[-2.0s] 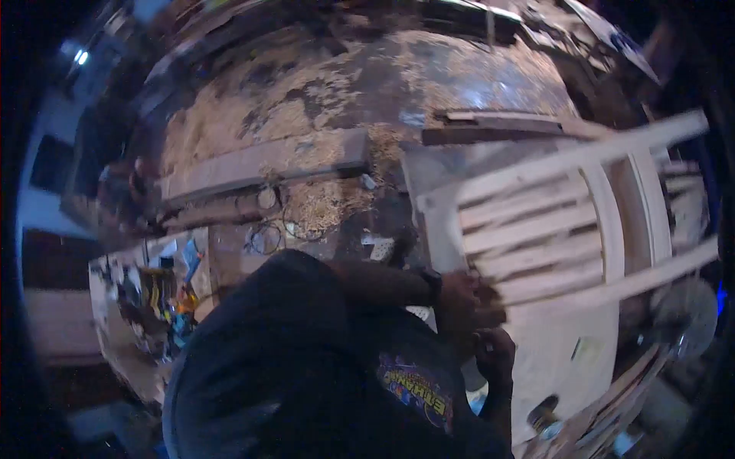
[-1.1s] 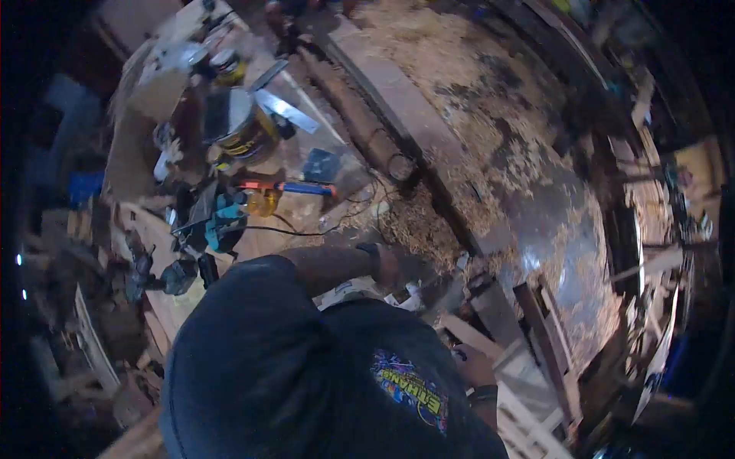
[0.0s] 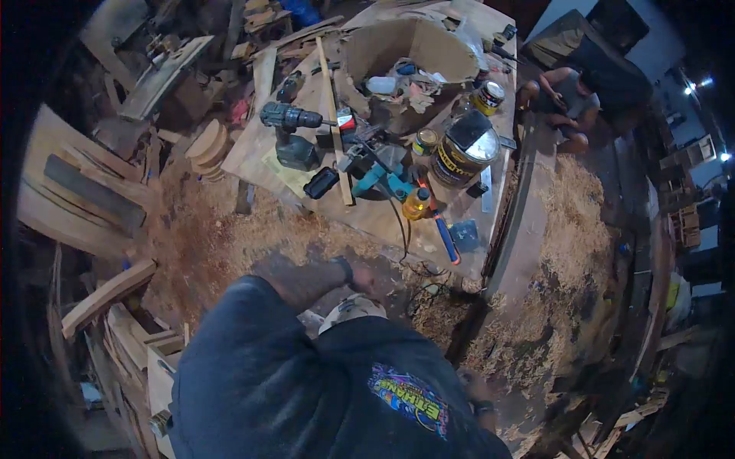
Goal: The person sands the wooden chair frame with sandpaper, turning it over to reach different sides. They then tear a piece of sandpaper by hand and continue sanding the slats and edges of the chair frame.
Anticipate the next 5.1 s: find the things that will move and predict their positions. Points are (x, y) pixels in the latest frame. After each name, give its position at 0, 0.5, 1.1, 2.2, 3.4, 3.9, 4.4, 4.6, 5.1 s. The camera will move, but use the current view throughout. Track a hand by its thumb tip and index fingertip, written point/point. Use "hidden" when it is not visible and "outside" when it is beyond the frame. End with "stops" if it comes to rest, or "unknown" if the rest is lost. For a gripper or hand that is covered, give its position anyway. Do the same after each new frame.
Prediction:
left hand: (369, 297)/(369, 288) (321, 252)/(313, 245) (338, 257)/(331, 252) (385, 361)/(393, 359) (362, 347)/(368, 341) outside outside outside outside
right hand: (455, 379)/(463, 375) (461, 374)/(465, 374) (438, 381)/(442, 382) outside outside outside outside outside outside

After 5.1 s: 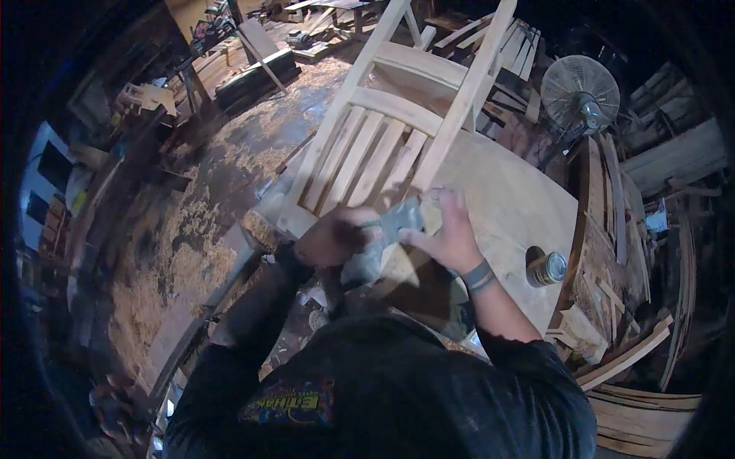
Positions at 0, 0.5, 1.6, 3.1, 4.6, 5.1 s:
grey sandpaper sheet: (384, 235) (379, 298) (419, 245) (409, 257) (463, 421) (471, 440)
small grey sandpaper piece: hidden hidden (448, 251) hidden (454, 268) (454, 268)
left hand: (379, 240)/(377, 240) (401, 284)/(398, 291) (435, 243)/(435, 232) (394, 251)/(402, 231) (447, 402)/(452, 393) (456, 423)/(466, 428)
right hand: (414, 214)/(423, 202) (399, 297)/(403, 289) (459, 246)/(459, 247) (421, 261)/(445, 238) (460, 424)/(466, 419) (467, 452)/(477, 451)

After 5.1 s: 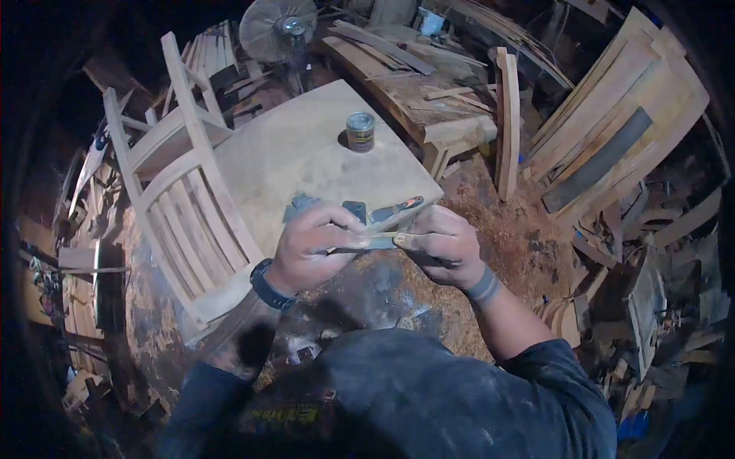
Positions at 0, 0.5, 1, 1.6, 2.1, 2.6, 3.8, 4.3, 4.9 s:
grey sandpaper sheet: (374, 241) (397, 232) (407, 245) (389, 232) (384, 223) (406, 251) (458, 280) (472, 248) (451, 247)
left hand: (356, 250)/(360, 242) (391, 241)/(387, 228) (388, 235)/(384, 232) (378, 245)/(387, 223) (377, 234)/(373, 217) (395, 258)/(406, 238) (447, 285)/(444, 281) (459, 250)/(454, 249) (443, 256)/(442, 246)
right hand: (410, 256)/(403, 243) (411, 243)/(413, 224) (420, 239)/(427, 189) (411, 238)/(409, 216) (402, 244)/(413, 219) (416, 261)/(423, 245) (474, 283)/(475, 279) (481, 251)/(483, 244) (464, 256)/(467, 244)

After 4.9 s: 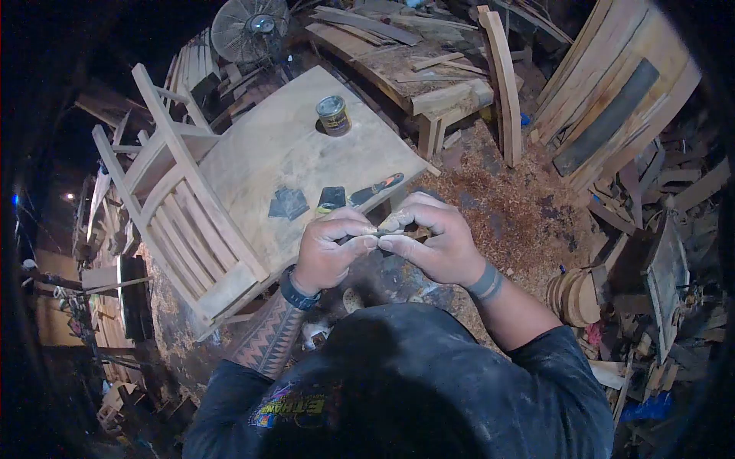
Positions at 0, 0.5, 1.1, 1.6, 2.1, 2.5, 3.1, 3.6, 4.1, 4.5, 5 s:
grey sandpaper sheet: (378, 234) (372, 241) (377, 262) (379, 262) (381, 245) (374, 254) (381, 272) (380, 275) (372, 268) (371, 258) (376, 253)
left hand: (375, 244)/(374, 233) (367, 251)/(360, 241) (371, 255)/(375, 251) (375, 267)/(375, 249) (376, 254)/(372, 244) (370, 250)/(361, 250) (380, 259)/(373, 256) (377, 261)/(373, 257) (366, 256)/(374, 263) (378, 272)/(377, 254) (370, 263)/(373, 248)
right hand: (386, 245)/(390, 231) (377, 243)/(389, 238) (384, 259)/(382, 231) (395, 264)/(391, 244) (389, 251)/(392, 238) (387, 244)/(391, 235) (387, 247)/(395, 249) (385, 259)/(394, 253) (391, 270)/(382, 241) (399, 260)/(394, 243) (391, 257)/(396, 244)

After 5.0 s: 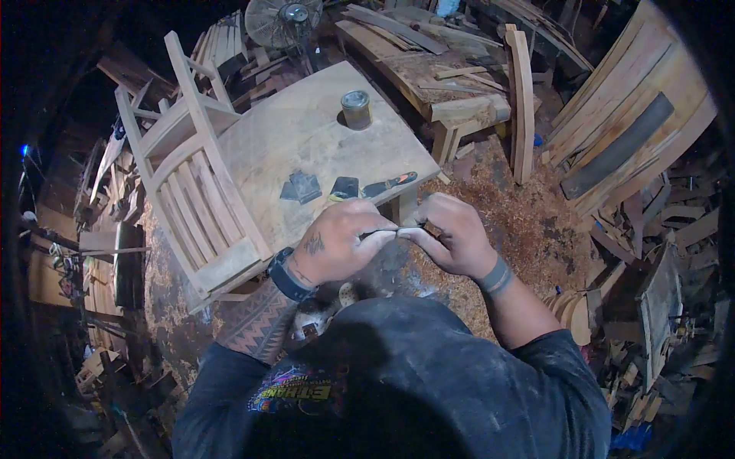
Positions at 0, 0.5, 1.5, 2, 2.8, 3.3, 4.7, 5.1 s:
grey sandpaper sheet: (393, 231) (388, 233) (391, 255) (387, 244) (391, 247) (397, 226) (320, 265) (243, 273)
left hand: (386, 239)/(391, 226) (384, 238)/(382, 237) (381, 263)/(384, 252) (380, 255)/(375, 249) (385, 244)/(380, 248) (385, 242)/(381, 235) (318, 279)/(319, 284) (243, 270)/(253, 276)
right hand: (408, 236)/(413, 224) (398, 240)/(407, 225) (405, 258)/(408, 243) (398, 249)/(409, 235) (405, 248)/(401, 223) (417, 229)/(405, 209) (323, 271)/(322, 253) (248, 285)/(231, 258)

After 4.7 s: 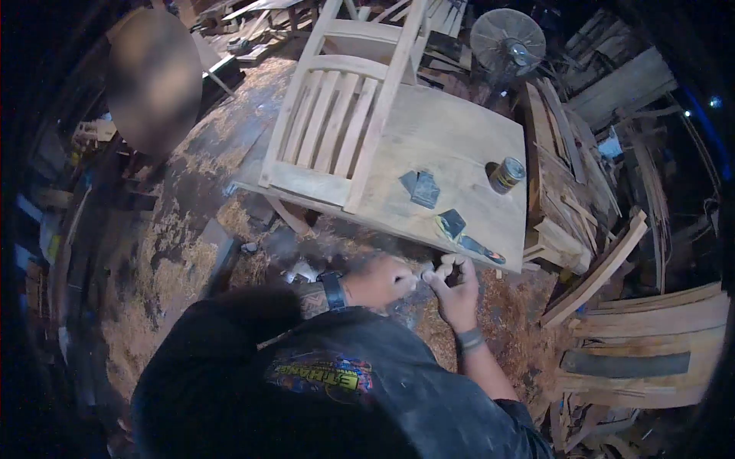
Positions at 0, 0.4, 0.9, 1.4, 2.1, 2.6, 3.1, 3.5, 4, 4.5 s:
grey sandpaper sheet: (423, 275) (338, 212) (331, 164) (321, 174) (323, 178) (323, 172) (321, 169) (322, 174) (323, 173) (342, 177)
left hand: (412, 285)/(404, 286) (340, 209)/(341, 221) (320, 105)/(322, 97) (333, 91)/(338, 77) stops
right hand: (421, 283)/(432, 269) (335, 226)/(342, 192) (330, 174)/(330, 166) (316, 180)/(325, 173) (319, 192)/(327, 179) (317, 173)/(326, 173) (310, 186)/(321, 173) (314, 182)/(321, 177) (321, 181)/(328, 171) (338, 177)/(341, 173)

